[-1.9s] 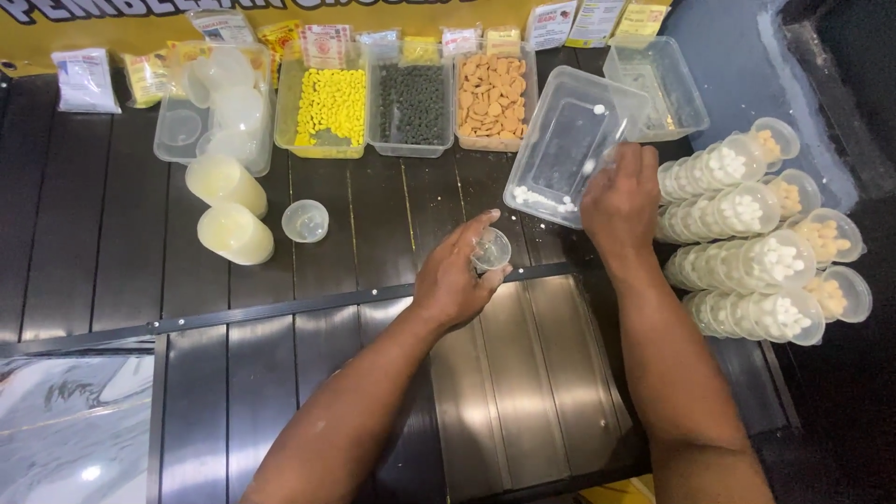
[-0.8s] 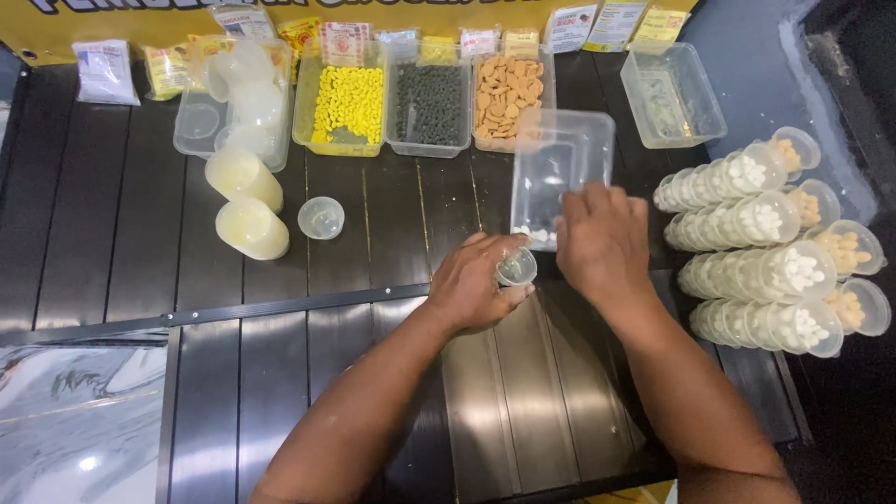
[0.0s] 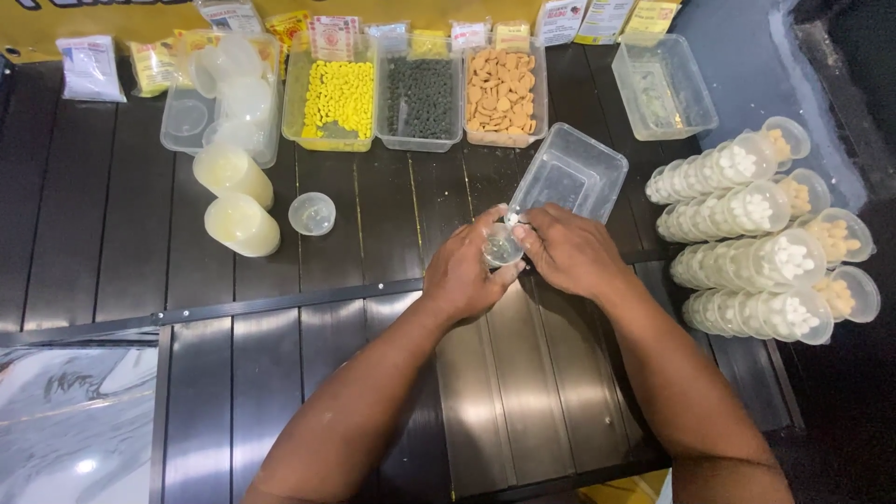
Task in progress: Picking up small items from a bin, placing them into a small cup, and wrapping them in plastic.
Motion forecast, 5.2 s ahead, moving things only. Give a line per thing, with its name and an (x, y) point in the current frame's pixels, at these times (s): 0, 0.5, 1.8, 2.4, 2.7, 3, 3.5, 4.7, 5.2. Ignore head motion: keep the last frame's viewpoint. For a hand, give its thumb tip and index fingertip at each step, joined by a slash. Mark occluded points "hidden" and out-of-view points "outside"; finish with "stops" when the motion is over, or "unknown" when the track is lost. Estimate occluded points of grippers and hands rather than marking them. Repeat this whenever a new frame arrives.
bunch of small white tablets: (514, 220) (511, 224) hidden (503, 254) (505, 258) (509, 260) (505, 260) (497, 256) (500, 253)
left hand: (517, 269)/(504, 213) (513, 271)/(501, 213) (514, 272)/(503, 205) (525, 275)/(511, 207) (523, 276)/(515, 215) (525, 277)/(515, 213) (526, 276)/(513, 212) (520, 281)/(488, 199) (523, 278)/(498, 200)
right hand: (519, 226)/(530, 230) (514, 226)/(532, 237) (481, 233)/(508, 247) (551, 202)/(559, 201) (521, 231)/(536, 225) (509, 231)/(524, 217) (506, 231)/(524, 237) (530, 200)/(550, 191) (517, 235)/(529, 218)

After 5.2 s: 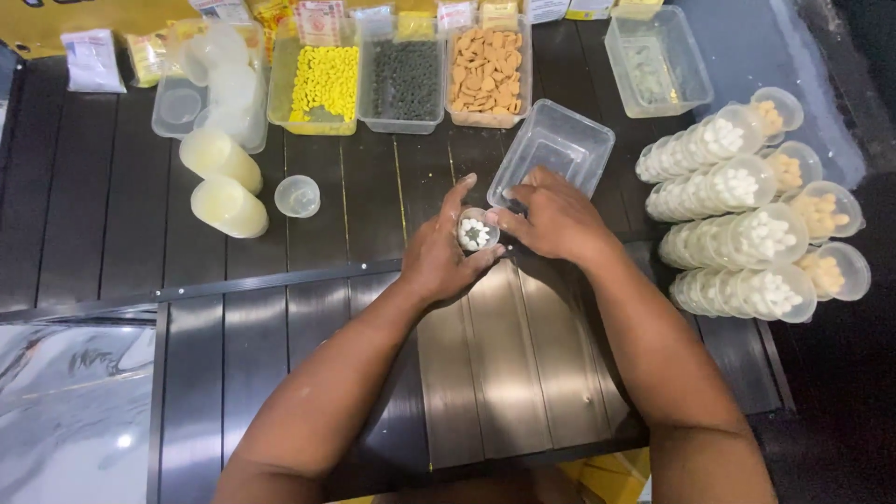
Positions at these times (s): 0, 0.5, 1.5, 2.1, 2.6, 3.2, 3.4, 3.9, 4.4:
clear rectangular plastic bin: (553, 162) (550, 165) (574, 127) (575, 137) stops
small clear plastic cup: (477, 230) (468, 219) (468, 218) (465, 219) (463, 223) (390, 186) (396, 190) (433, 201) (443, 208)
bunch of small white tablets: (475, 232) (467, 221) (465, 221) (463, 220) (462, 225) (390, 189) (397, 192) (432, 204) (440, 211)
left hand: (499, 257)/(473, 180) (496, 242)/(475, 186) (494, 239)/(470, 188) (491, 238)/(468, 191) (490, 244)/(463, 200) (430, 180)/(376, 159) (435, 184)/(385, 161) (471, 216)/(428, 171) (478, 229)/(444, 182)
right hand: (494, 214)/(509, 198) (524, 205)/(531, 194) (581, 188)/(569, 189) (540, 198)/(550, 167) (490, 221)/(483, 206) (500, 207)/(493, 195) (498, 207)/(489, 199) (515, 203)/(512, 195) (502, 205)/(508, 205)

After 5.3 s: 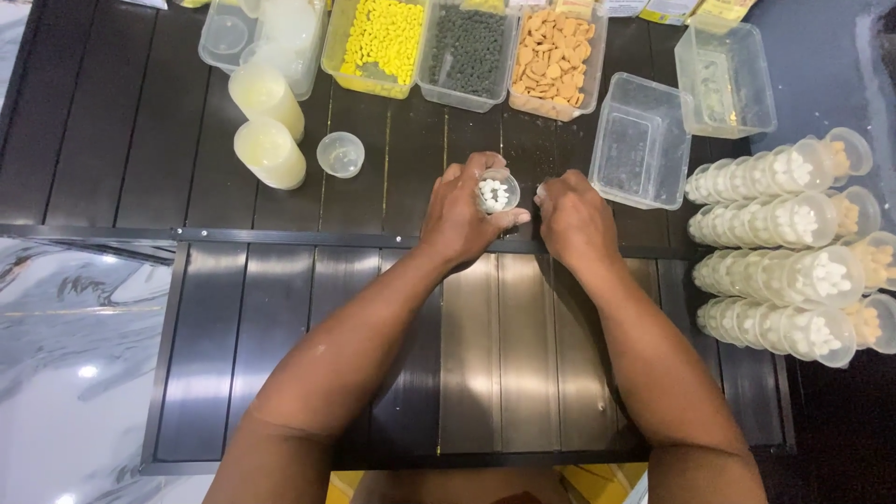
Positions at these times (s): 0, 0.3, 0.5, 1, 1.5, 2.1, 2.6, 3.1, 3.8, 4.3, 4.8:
small clear plastic cup: (496, 193) (505, 197) (505, 199) (507, 197) (502, 214) hidden hidden hidden (492, 197) (507, 201) (507, 201)
small clear round lid: hidden hidden hidden hidden hidden hidden hidden hidden (379, 36) (508, 163) (514, 167)
bunch of small white tablets: (493, 195) (501, 201) (498, 204) (498, 204) (484, 218) hidden hidden hidden hidden (506, 208) (506, 208)
left hand: (526, 221)/(502, 167) (526, 224)/(511, 170) (523, 226)/(510, 173) (515, 232)/(502, 161) (482, 227)/(475, 213) (497, 223)/(485, 204) (472, 217)/(465, 200) (483, 216)/(481, 199) (471, 186)/(465, 153) (508, 167)/(509, 160) (508, 167)/(509, 163)
right hand: (543, 198)/(546, 197) (544, 196)/(554, 197) (549, 194)/(556, 197) (526, 193)/(525, 197) (339, 134)/(344, 126) (239, 11)/outside (267, 18)/outside outside (376, 34)/(371, 27) (526, 164)/(516, 159) (528, 172)/(516, 182)

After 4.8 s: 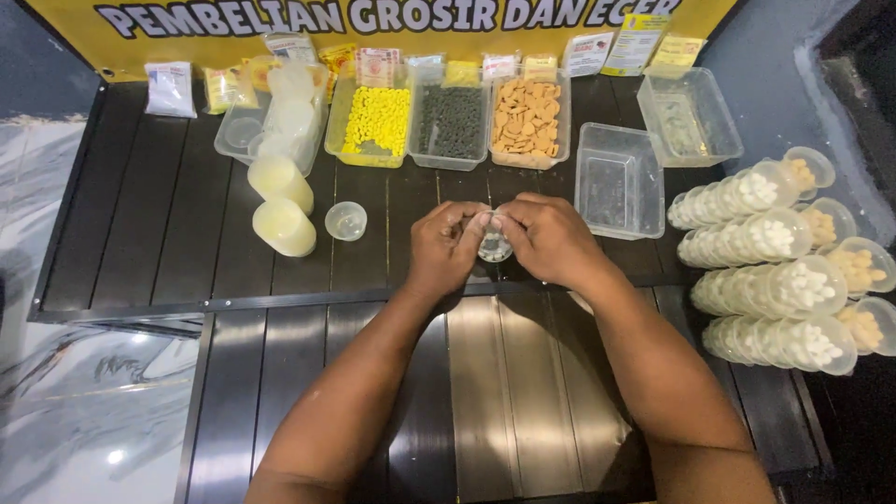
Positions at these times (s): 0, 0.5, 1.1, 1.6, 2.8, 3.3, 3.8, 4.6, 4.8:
small clear round lid: (491, 214) (483, 199) (481, 210) (486, 209) (481, 218) (471, 221) (471, 219) (464, 221) (466, 225)
left hand: (485, 215)/(486, 211) (467, 203)/(464, 196) (472, 207)/(466, 189) (482, 212)/(479, 214) (484, 207)/(485, 207) (483, 209)/(484, 215) (479, 206)/(482, 211) (463, 203)/(472, 212) (476, 207)/(477, 215)
right hand: (504, 217)/(495, 227) (501, 197)/(490, 195) (490, 205)/(486, 206) (491, 207)/(489, 212) (496, 210)/(495, 224) (491, 217)/(489, 229) (486, 222)/(488, 233) (478, 227)/(481, 238) (483, 229)/(487, 243)

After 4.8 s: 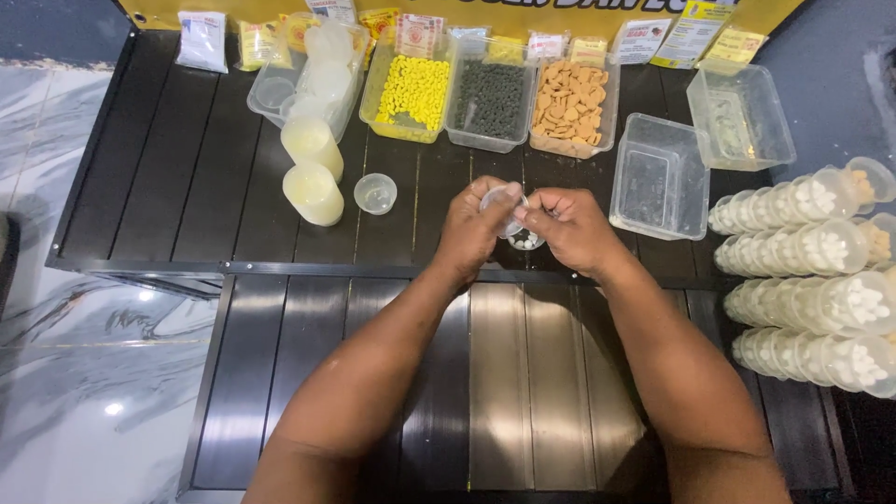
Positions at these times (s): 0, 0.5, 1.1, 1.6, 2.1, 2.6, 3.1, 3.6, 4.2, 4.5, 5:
small clear round lid: (503, 207) (501, 207) (500, 206) (506, 201) (521, 192) (536, 201) (527, 219) (530, 217) (520, 220) (517, 224) (517, 232)
left hand: (514, 189)/(514, 198) (508, 184)/(512, 193) (505, 184)/(514, 192) (500, 180)/(514, 188) (504, 185)/(516, 181) (527, 213)/(521, 183) (533, 256)/(527, 188) (537, 244)/(536, 188) (509, 197)/(511, 191) (510, 197)/(511, 194) (518, 195)/(521, 200)
right hand: (521, 213)/(523, 227) (519, 211)/(520, 225) (517, 209)/(513, 223) (522, 200)/(517, 212) (537, 195)/(531, 189) (560, 198)/(556, 181) (547, 209)/(544, 201) (534, 214)/(533, 201) (518, 211)/(517, 202) (515, 214)/(515, 205) (513, 222)/(514, 212)

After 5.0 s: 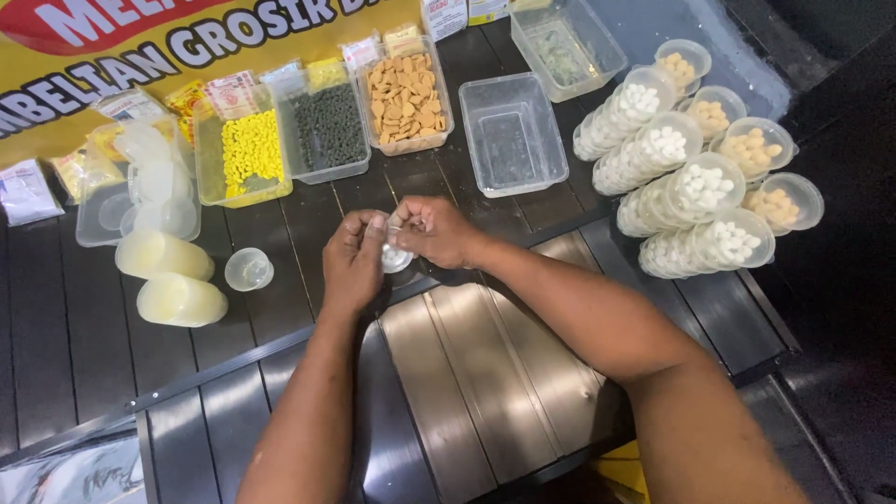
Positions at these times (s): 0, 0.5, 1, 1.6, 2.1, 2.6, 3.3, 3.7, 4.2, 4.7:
clear rectangular plastic bin: (512, 134) (512, 134) (512, 134) (512, 134) (512, 134) (512, 134) (512, 134) (512, 134) (514, 135) (495, 89)
small clear plastic cup: (396, 252) (388, 251) (383, 239) (414, 256) (478, 297) (794, 255) (765, 246) (746, 251) stops
small clear round lid: (396, 248) (388, 247) (383, 235) (413, 252) (479, 293) (799, 252) (769, 243) (749, 250) stops
bunch of small white tablets: (395, 256) (388, 255) (383, 244) (416, 259) (477, 299) (783, 254) (755, 248) stops
left hand: (375, 216)/(385, 217) (369, 220)/(385, 218) (360, 215)/(372, 210) (391, 238)/(422, 234) (433, 264)/(464, 258) (446, 275)/(461, 265) (448, 279)/(463, 265) (455, 280)/(464, 263) (445, 265)/(454, 263) (442, 262)/(450, 262)
right hand: (391, 239)/(390, 228) (385, 250)/(383, 227) (383, 244)/(379, 212) (412, 284)/(421, 251) (466, 325)/(485, 294) (750, 268)/(824, 261) (734, 263)/(804, 253) (650, 300)/(691, 284) (497, 217)/(517, 173) (465, 161)/(493, 135)

